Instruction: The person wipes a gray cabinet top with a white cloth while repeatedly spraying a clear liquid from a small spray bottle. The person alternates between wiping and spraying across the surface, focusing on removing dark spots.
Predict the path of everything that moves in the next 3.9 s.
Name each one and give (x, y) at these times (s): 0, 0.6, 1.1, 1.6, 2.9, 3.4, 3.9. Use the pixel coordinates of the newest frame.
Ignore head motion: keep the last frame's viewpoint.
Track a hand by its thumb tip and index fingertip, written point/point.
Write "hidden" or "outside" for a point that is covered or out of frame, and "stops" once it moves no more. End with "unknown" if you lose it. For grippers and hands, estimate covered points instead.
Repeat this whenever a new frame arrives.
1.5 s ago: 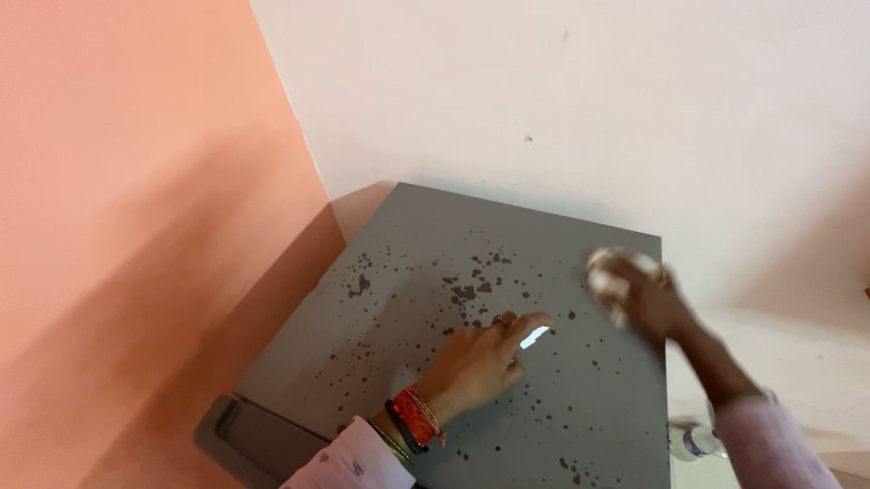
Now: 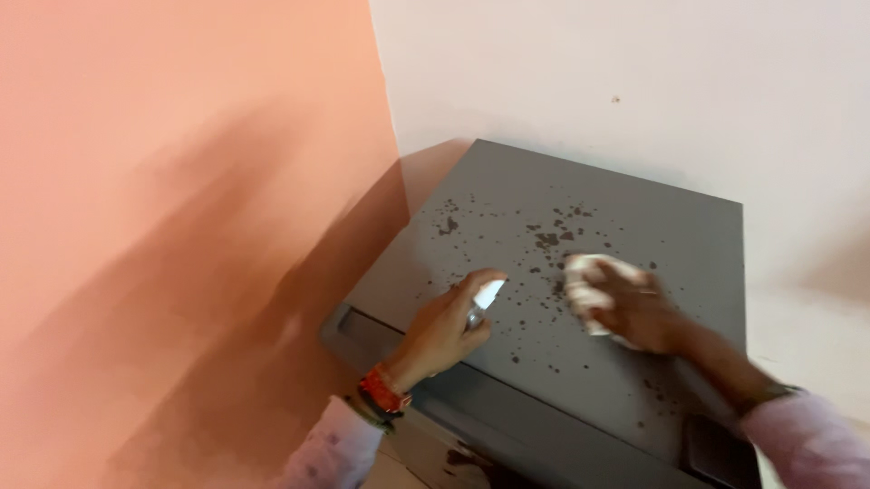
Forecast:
white cloth: (595, 291) (714, 303) (602, 292) (490, 276) (487, 308) (736, 369) (729, 395)
small spray bottle with white cap: (477, 311) (463, 315) (449, 314) (443, 315) (515, 380) (560, 415) (673, 457)
left hand: (488, 325)/(497, 274) (475, 328)/(485, 278) (462, 325)/(467, 273) (454, 328)/(459, 275) (530, 392)/(546, 340) (558, 434)/(587, 383) (665, 481)/(707, 423)
right hand: (589, 313)/(580, 282) (672, 312)/(671, 285) (602, 317)/(597, 280) (491, 328)/(476, 289) (497, 342)/(483, 304) (740, 385)/(727, 367) (727, 419)/(710, 378)

